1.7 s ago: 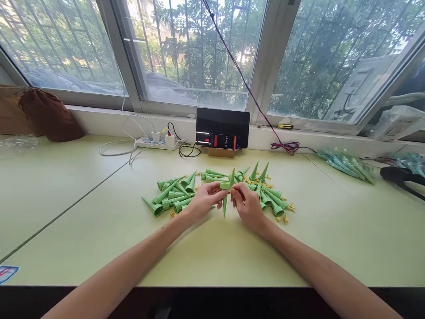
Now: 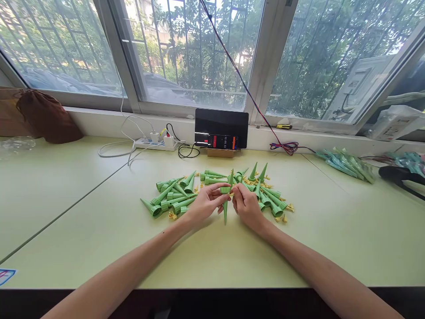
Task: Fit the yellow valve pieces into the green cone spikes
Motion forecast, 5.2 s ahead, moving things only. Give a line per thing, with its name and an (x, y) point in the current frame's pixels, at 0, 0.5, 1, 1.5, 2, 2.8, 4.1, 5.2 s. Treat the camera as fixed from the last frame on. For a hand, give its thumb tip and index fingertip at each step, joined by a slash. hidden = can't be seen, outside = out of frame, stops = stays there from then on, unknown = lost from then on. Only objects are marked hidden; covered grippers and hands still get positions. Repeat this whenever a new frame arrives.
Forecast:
left hand: (233, 195)/(234, 187) (233, 196)/(233, 187) (234, 196)/(233, 187) (233, 196)/(232, 188) (229, 191)/(229, 182) (229, 191)/(229, 184) (227, 186)/(224, 184) (226, 187)/(222, 192)
right hand: (234, 188)/(232, 198) (235, 187)/(233, 198) (235, 187)/(234, 199) (234, 188)/(235, 200) (231, 188)/(231, 195) (228, 193)/(227, 190) (225, 193)/(226, 195) (227, 195)/(226, 200)

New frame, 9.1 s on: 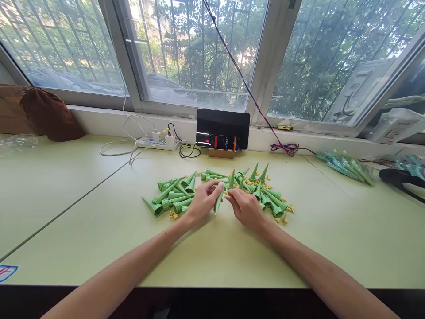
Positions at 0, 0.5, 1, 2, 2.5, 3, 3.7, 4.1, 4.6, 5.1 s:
left hand: (226, 184)/(224, 191) (229, 191)/(229, 186) (226, 184)/(223, 186) (226, 187)/(225, 190) (228, 188)/(230, 184) (228, 189)/(231, 184) (227, 187)/(226, 192) (229, 192)/(231, 188) (227, 187)/(224, 189) (228, 189)/(227, 193)
right hand: (228, 196)/(227, 199) (232, 193)/(234, 204) (230, 193)/(228, 188) (230, 194)/(224, 189) (230, 197)/(229, 204) (228, 192)/(232, 203) (229, 196)/(230, 205) (230, 190)/(236, 203) (228, 195)/(227, 195) (230, 198)/(232, 207)

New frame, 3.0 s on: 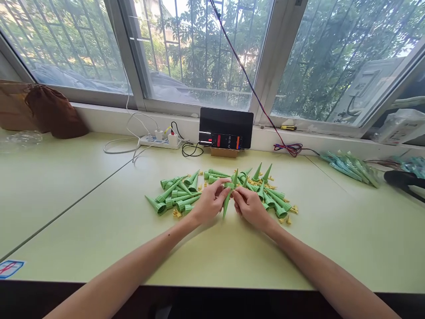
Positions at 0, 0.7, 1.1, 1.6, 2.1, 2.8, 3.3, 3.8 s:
left hand: (232, 188)/(234, 184) (231, 187)/(230, 191) (233, 191)/(234, 187) (230, 186)/(228, 188) (232, 188)/(231, 192) (231, 186)/(228, 185) stops
right hand: (232, 191)/(236, 203) (232, 196)/(233, 204) (233, 189)/(239, 203) (231, 194)/(231, 194) (233, 198)/(236, 207) (231, 191)/(232, 200) (229, 196)/(230, 192) (231, 193)/(233, 200)

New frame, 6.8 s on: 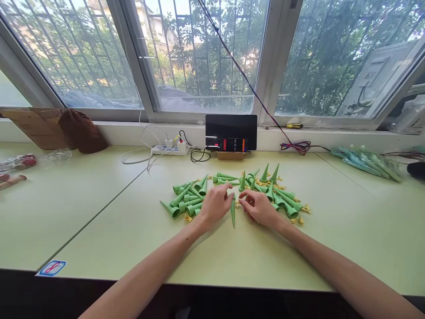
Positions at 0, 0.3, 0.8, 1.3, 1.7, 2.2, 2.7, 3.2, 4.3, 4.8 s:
yellow valve piece: (238, 205) (237, 204) (236, 203) (238, 201) (239, 194) (239, 200) (237, 199) stops
left hand: (232, 193)/(234, 189) (222, 191)/(222, 191) (220, 192)/(222, 198) (237, 192)/(242, 190) (238, 196)/(246, 193) (234, 199)/(239, 189) (232, 192)/(240, 189) stops

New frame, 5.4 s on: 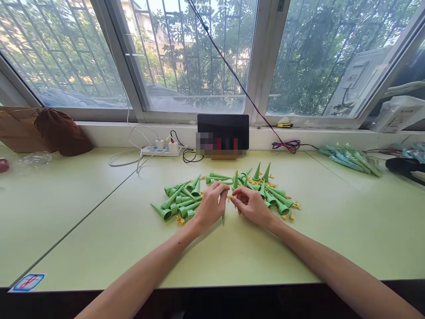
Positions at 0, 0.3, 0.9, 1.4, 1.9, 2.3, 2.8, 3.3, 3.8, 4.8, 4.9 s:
right hand: (231, 199)/(232, 200) (231, 198)/(232, 199) (231, 198)/(231, 200) (230, 199)/(234, 208) (231, 199)/(238, 211) (231, 196)/(237, 211) (230, 199)/(232, 203) (230, 200)/(233, 201) (229, 200)/(234, 207) (230, 199)/(230, 200) (230, 198)/(231, 202)

